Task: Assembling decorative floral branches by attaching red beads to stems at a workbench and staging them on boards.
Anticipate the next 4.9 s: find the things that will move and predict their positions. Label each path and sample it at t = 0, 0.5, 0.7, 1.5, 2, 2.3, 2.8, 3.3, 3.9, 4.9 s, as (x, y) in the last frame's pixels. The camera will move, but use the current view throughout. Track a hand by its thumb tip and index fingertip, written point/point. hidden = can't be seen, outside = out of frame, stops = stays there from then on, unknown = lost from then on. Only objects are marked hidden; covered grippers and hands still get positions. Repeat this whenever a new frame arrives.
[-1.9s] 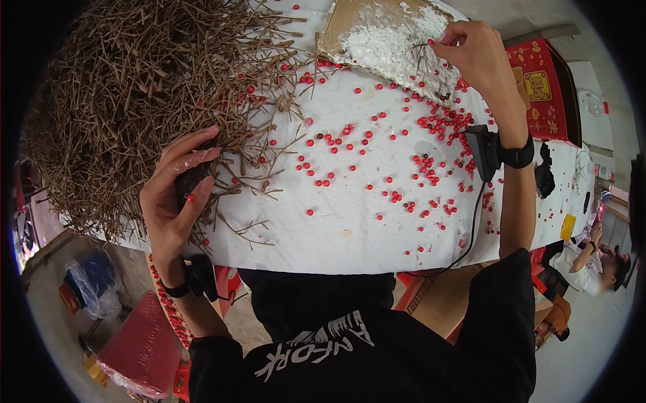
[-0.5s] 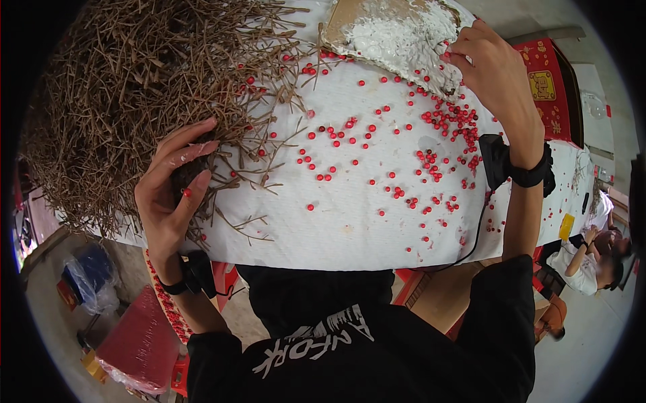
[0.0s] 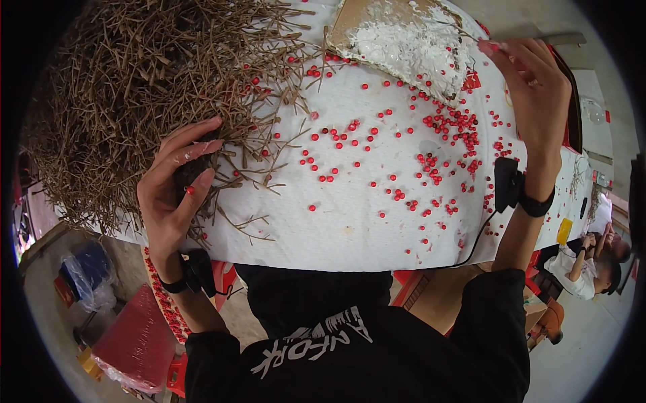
branched twig coated in white glue: (454, 28) (439, 55) (435, 52) (452, 57) (440, 59) (446, 58) (445, 57) (446, 58) (457, 57) (462, 10)
right hand: (487, 52)/(490, 46) (463, 52)/(472, 52) (460, 50)/(470, 49) (466, 73)/(477, 73) (454, 62)/(466, 64) (466, 61)/(474, 61) (466, 63)/(470, 62) (460, 63)/(468, 65) (482, 59)/(479, 65) (487, 36)/(489, 27)

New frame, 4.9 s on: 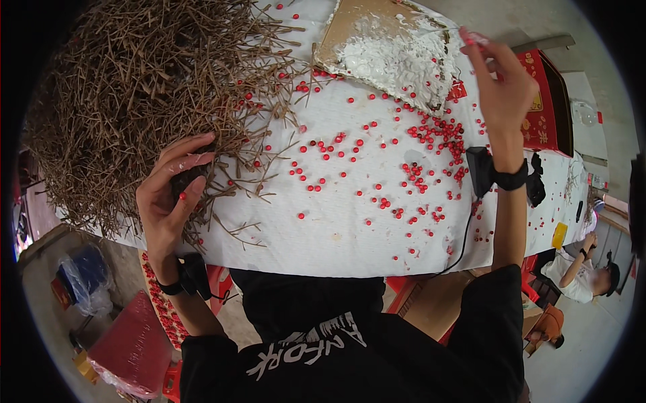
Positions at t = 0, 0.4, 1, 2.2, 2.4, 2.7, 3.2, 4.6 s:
branched twig coated in white glue: (447, 22) (430, 83) (419, 82) (469, 140) (479, 135) (472, 114) (462, 115) (401, 102)
right hand: (472, 47)/(474, 37) (446, 88)/(446, 80) (439, 83)/(436, 74) (472, 174)/(459, 159) (485, 174)/(475, 156) (486, 183)/(472, 154) (451, 185)/(439, 164) (503, 165)/(506, 155)

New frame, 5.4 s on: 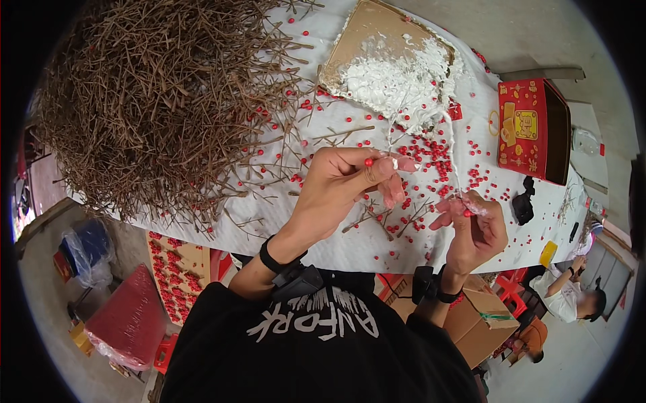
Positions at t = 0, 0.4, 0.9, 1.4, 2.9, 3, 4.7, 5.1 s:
branched twig coated in white glue: (394, 129) (399, 136) (399, 136) (396, 135) (408, 153) (405, 153) hidden (403, 142)
thin white glue-covered stick: (451, 149) (426, 167) (414, 180) (435, 172) (464, 85) (463, 86) (428, 163) (523, 139)
left hand: (389, 156)/(405, 171) (393, 158)/(402, 185) (393, 162)/(398, 187) (391, 162)/(397, 178) (397, 183)/(411, 210) (394, 183)/(411, 208) unknown
right hand: (457, 204)/(460, 200) (446, 206)/(447, 201) (433, 222)/(433, 215) (445, 222)/(450, 218) (486, 100)/(485, 93) (492, 105)/(492, 96) (459, 214)/(467, 197) (524, 190)/(530, 170)

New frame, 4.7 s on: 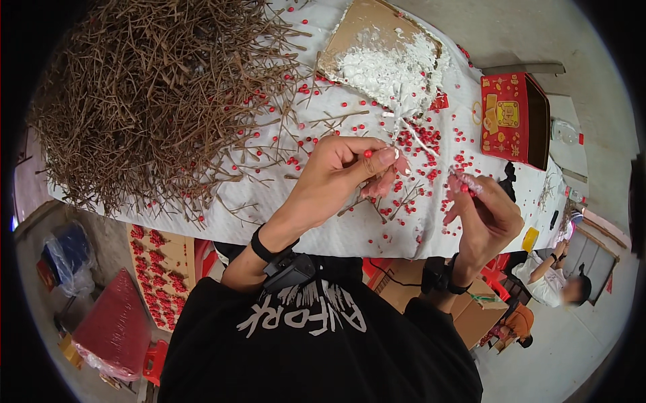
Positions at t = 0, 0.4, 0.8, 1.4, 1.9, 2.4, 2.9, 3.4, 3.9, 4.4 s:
branched twig coated in white glue: hidden (401, 122) (399, 123) (402, 125) (404, 127) (409, 124) (445, 176) (444, 149) (437, 77) (452, 72)
thin white glue-covered stick: (422, 143) (508, 122) (444, 79) (467, 80) (455, 83) hidden hidden hidden hidden hidden
right hand: (452, 190)/(461, 173) (511, 166)/(515, 148) (460, 88)/(460, 87) (474, 101)/(479, 93) (468, 106)/(470, 98) (483, 164)/(477, 160) (433, 229)/(431, 211) (454, 195)/(446, 182) (465, 70)/(464, 79) (483, 73)/(486, 84)

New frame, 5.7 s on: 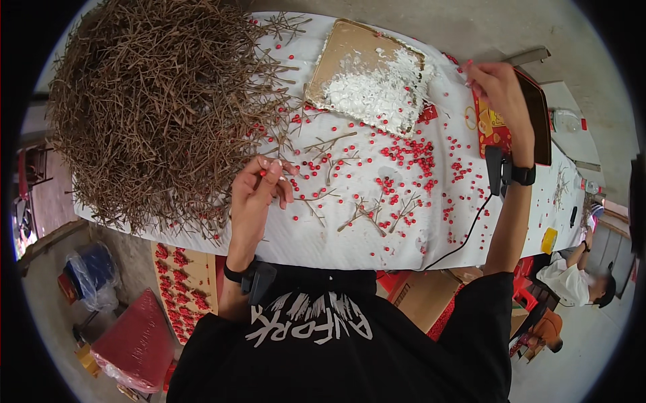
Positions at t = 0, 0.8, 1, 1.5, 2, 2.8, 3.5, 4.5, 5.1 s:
branched twig coated in white glue: (436, 73) (425, 83) (422, 85) (477, 69) (476, 231) (458, 329) (480, 327) (465, 312) (457, 307)
small pink scoop bowl: hidden hidden hidden hidden hidden (434, 324) (434, 324) (425, 307) (464, 316)
left hand: (273, 163)/(279, 174) (287, 168)/(300, 167) (291, 174)/(301, 176) (296, 178)/(299, 181) (333, 197)/(346, 187) (415, 329)/(428, 323) (459, 338)/(464, 334) (455, 309)/(458, 306) (449, 299)/(455, 299)
right hand: (469, 67)/(478, 81) (448, 70)/(454, 88) (443, 71)/(454, 89) (502, 79)/(499, 101) (482, 275)/(452, 281) (446, 355)/(425, 342) (456, 349)/(446, 336) (433, 311)/(436, 301) (468, 329)/(476, 329)

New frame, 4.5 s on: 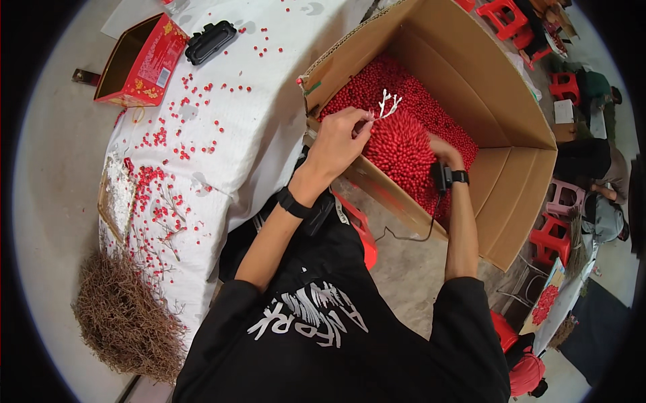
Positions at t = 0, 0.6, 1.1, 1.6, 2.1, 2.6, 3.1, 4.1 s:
branched twig coated in white glue: (387, 106) (388, 113) (389, 127) (390, 127) (403, 126) (397, 112) (396, 115) (391, 118)
small pink scoop bowl: (419, 143) (438, 97) (448, 120) (456, 142) (446, 146) (437, 149) (443, 126) (448, 117)
left hand: (370, 124)/(370, 116) (365, 125)/(372, 115) (362, 127)/(372, 117) (368, 124)/(377, 113) (379, 124)/(385, 117) (373, 120)/(378, 114) stops
right hand: (416, 138)/(410, 127) (454, 97)/(461, 84) (413, 136)/(416, 129) (459, 132)/(457, 119) (428, 131)/(431, 123) (432, 143)/(426, 136) (451, 118)/(466, 120) (454, 107)/(473, 109)

